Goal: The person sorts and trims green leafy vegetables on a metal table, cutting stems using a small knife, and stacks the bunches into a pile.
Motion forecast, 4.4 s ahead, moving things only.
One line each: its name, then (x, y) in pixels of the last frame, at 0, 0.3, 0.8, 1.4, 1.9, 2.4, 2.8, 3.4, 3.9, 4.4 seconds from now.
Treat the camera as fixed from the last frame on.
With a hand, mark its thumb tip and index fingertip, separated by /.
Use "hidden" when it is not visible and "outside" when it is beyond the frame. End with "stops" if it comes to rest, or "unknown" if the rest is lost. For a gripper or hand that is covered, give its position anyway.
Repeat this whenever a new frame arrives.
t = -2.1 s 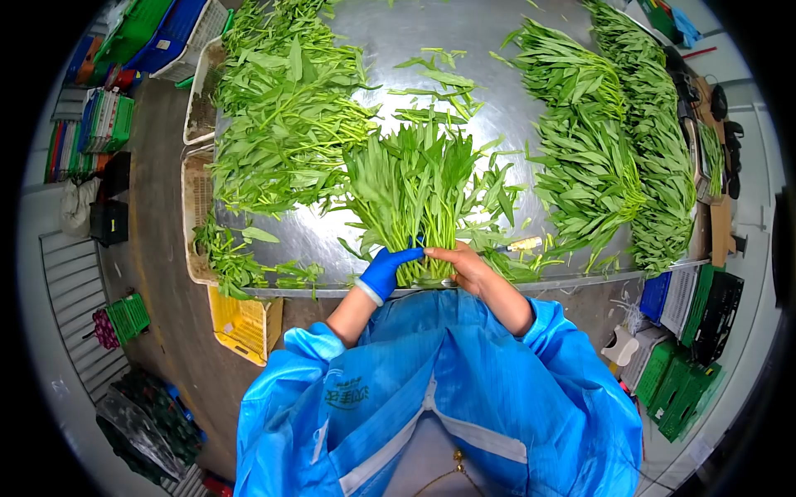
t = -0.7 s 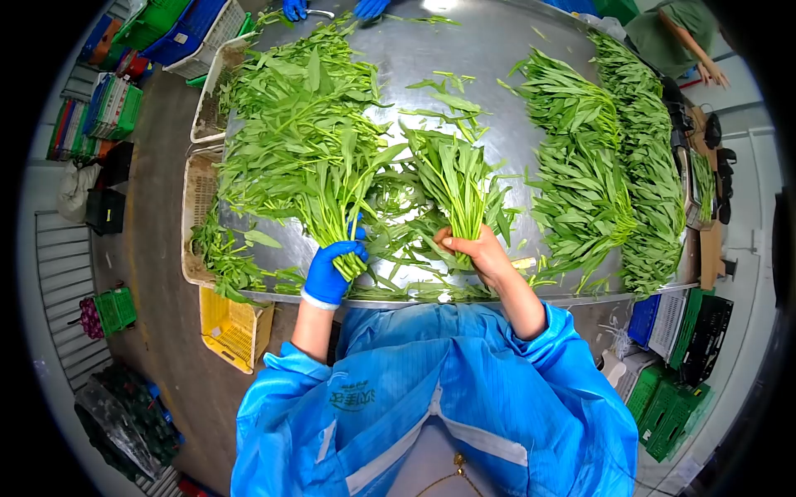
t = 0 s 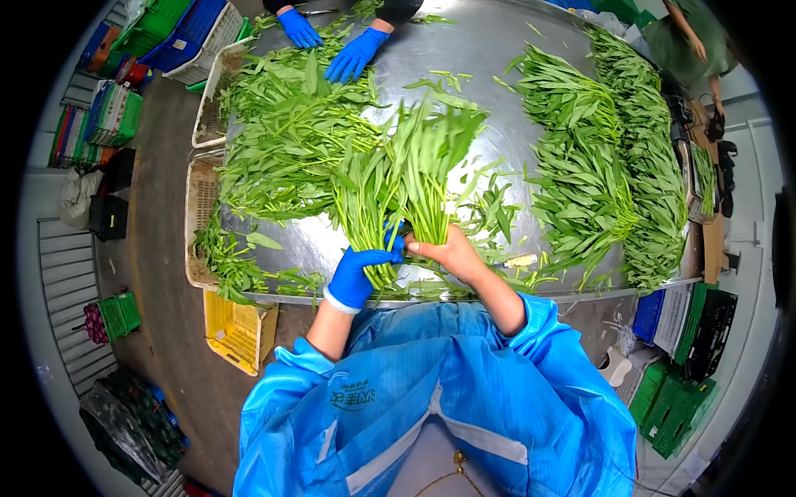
bunch of leafy green stalks: (400, 184) (337, 199) (412, 210) (407, 212) (414, 213) (415, 214) (430, 212) (429, 228) (535, 191) (600, 242)
left hand: (385, 255)/(390, 228) (353, 242)/(356, 211) (401, 257)/(415, 253) (398, 259)/(407, 254) (388, 256)/(402, 246) (403, 264)/(409, 255) (426, 269)/(427, 260) (458, 271)/(457, 265) (560, 291)/(557, 293) (500, 269)/(500, 275)
right hand: (412, 248)/(409, 237) (491, 210)/(492, 206) (433, 264)/(431, 258) (428, 265)/(425, 258) (435, 264)/(434, 252) (433, 262)/(436, 251) (444, 275)/(444, 267) (467, 301)/(458, 279) (573, 266)/(566, 238) (649, 279)/(635, 265)

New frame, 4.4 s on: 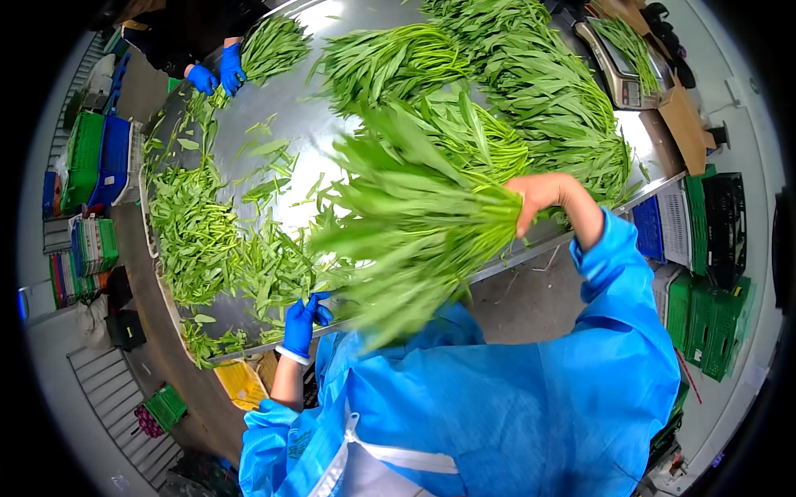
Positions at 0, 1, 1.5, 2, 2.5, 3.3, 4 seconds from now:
bunch of leafy green stalks: (420, 221) (455, 182) stops
bunch of long-stemmed leafy greens: hidden hidden hidden (199, 252) (191, 244) (173, 258) (184, 271)
small knife with pale handle: (367, 272) (367, 272) (334, 279) (279, 303) stops
left hand: (313, 297)/(327, 299) (323, 230)/(312, 198) (290, 283)/(285, 260) (179, 317)/(178, 312) (207, 256)/(216, 248) (179, 271)/(185, 261) (182, 291)/(190, 279)
right hand: (522, 238)/(494, 226) (476, 243)/(471, 229) (371, 279)/(361, 272) (290, 282)/(282, 267) (196, 235)/(198, 207) (183, 271)/(183, 248) (202, 261)/(190, 250)

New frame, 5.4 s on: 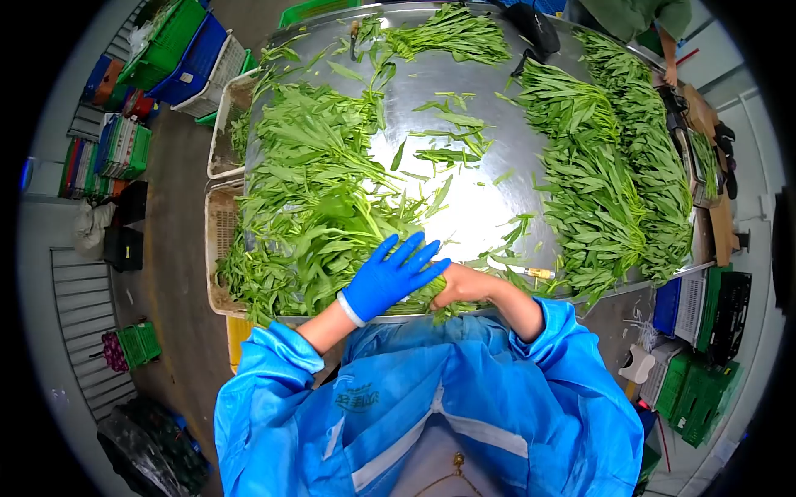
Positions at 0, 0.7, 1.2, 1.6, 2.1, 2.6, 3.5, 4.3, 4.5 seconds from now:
bunch of long-stemmed leafy greens: (361, 248) (404, 222) (407, 228) (400, 233) (398, 222) (400, 225) (396, 243) (367, 266) (370, 274)
small knife with pale handle: (525, 270) (525, 270) (525, 270) (525, 270) (525, 270) (525, 270) (525, 270) (519, 270) (513, 259)
left hand: (412, 277)/(440, 260) (410, 266)/(429, 261) (422, 269)/(433, 264) (423, 271)/(425, 256) (413, 251)/(427, 251) (428, 253)/(456, 232) (404, 246)/(410, 215) (379, 249)/(390, 245) (382, 253)/(393, 252)
right hand: (431, 303)/(419, 283) (441, 275)/(446, 281) (454, 265)/(454, 265) (430, 289)/(447, 269) (416, 281)/(414, 269) (436, 278)/(429, 260) (445, 269)/(454, 268) (534, 280)/(533, 268) (524, 278)/(527, 264)

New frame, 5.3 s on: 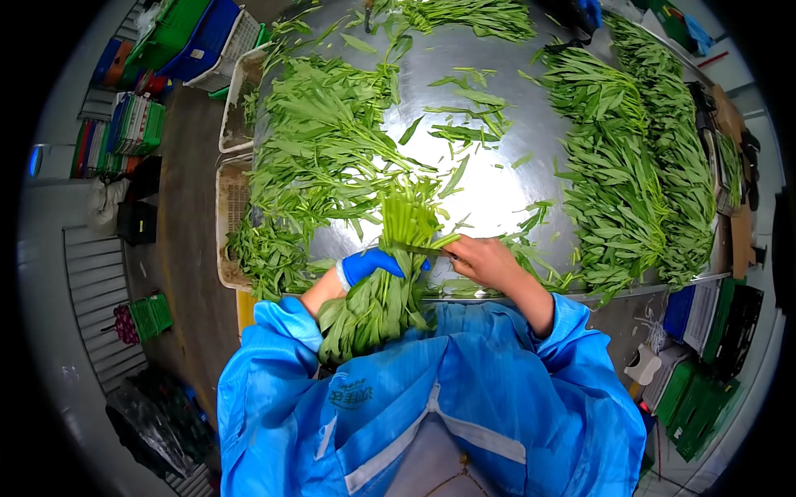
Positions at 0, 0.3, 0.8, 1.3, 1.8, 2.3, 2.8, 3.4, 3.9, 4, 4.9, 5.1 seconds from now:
bunch of long-stemmed leafy greens: (388, 280) (387, 281) (337, 228) (463, 248) (436, 257) (430, 242) (449, 236) (460, 238) (467, 246) (467, 243) (471, 246) (452, 242)
small knife with pale handle: (432, 252) (417, 245) (471, 244) (488, 185) (508, 245) (508, 245) hidden hidden hidden hidden hidden hidden
left hand: (402, 271)/(422, 259) (409, 276)/(424, 262) (346, 217)/(335, 194) (422, 222)/(424, 205) (397, 218)/(410, 208) (393, 253)/(403, 230) (380, 219)/(397, 217) (375, 200)/(381, 185) (337, 197)/(338, 185) (359, 210)/(369, 192) (336, 195)/(357, 185) (371, 213)/(393, 203)
right hand: (455, 260)/(446, 246) (435, 259)/(443, 246) (480, 260)/(483, 247) (496, 196)/(479, 192) (447, 311)/(443, 271) (458, 309)/(450, 264) (504, 272)/(494, 241) (540, 277)/(520, 235) (539, 281)/(519, 232) (532, 281)/(520, 236) (519, 294)/(515, 256) (506, 294)/(503, 259)

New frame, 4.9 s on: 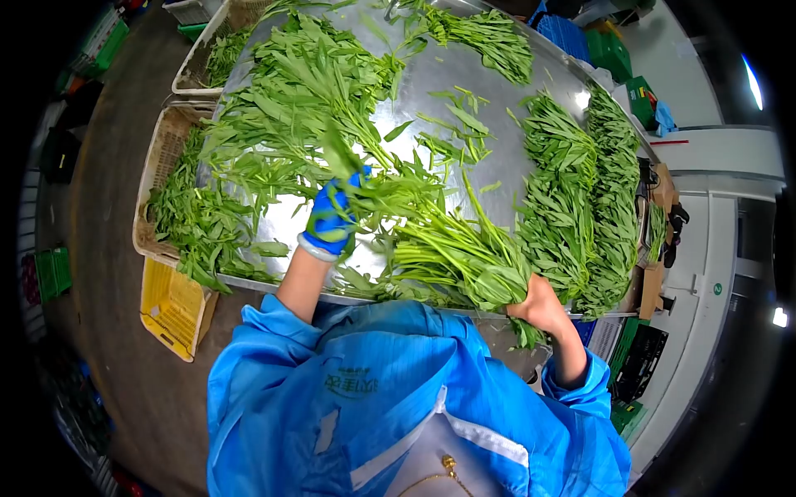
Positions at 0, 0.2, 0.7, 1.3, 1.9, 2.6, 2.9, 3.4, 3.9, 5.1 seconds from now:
bunch of long-stemmed leafy greens: (466, 258) (455, 252) (463, 260) (471, 267) (466, 258) (401, 255) (398, 270) (453, 253) (472, 265) (479, 264)
left hand: (343, 175)/(365, 171) (376, 206)/(393, 200) (386, 228)/(397, 214) (416, 236)/(420, 224) (422, 268)/(428, 263) (340, 227)/(355, 210) (264, 221)/(273, 225) (377, 235)/(376, 209) (400, 235)/(409, 221) (358, 214)/(366, 216)
right hand: (508, 306)/(506, 274) (501, 305)/(502, 275) (504, 321)/(496, 281) (507, 330)/(498, 286) (505, 318)/(501, 289) (467, 286)/(457, 264) (467, 297)/(456, 269) (488, 306)/(497, 290) (498, 317)/(508, 303) (510, 312)/(512, 287)

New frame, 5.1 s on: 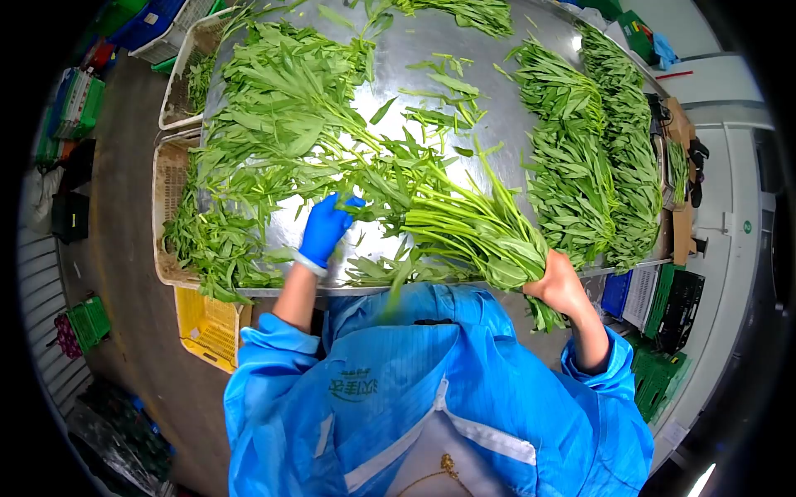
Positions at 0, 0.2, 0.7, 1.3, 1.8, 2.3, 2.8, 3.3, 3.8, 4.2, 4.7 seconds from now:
bunch of long-stemmed leafy greens: (483, 236) (472, 233) (455, 260) (449, 271) (456, 256) (451, 265) (442, 266) (447, 258) (451, 246) (455, 249) (467, 250)
left hand: (350, 206)/(360, 206) (406, 226)/(411, 231) (402, 207)/(421, 200) (438, 255)/(438, 238) (303, 185)/(319, 185) (440, 259)/(447, 239) (373, 194)/(364, 197) (357, 182)/(369, 181) (370, 190)/(387, 187) (408, 223)/(422, 199) (427, 240)/(440, 227)
right hand: (523, 284)/(523, 256) (514, 281)/(515, 254) (522, 284)/(490, 264) (514, 283)/(480, 260) (533, 276)/(505, 244) (515, 276)/(477, 251) (510, 282)/(471, 260) (521, 278)/(489, 255) (517, 283)/(511, 245) (511, 289)/(501, 258) (506, 295)/(495, 261)

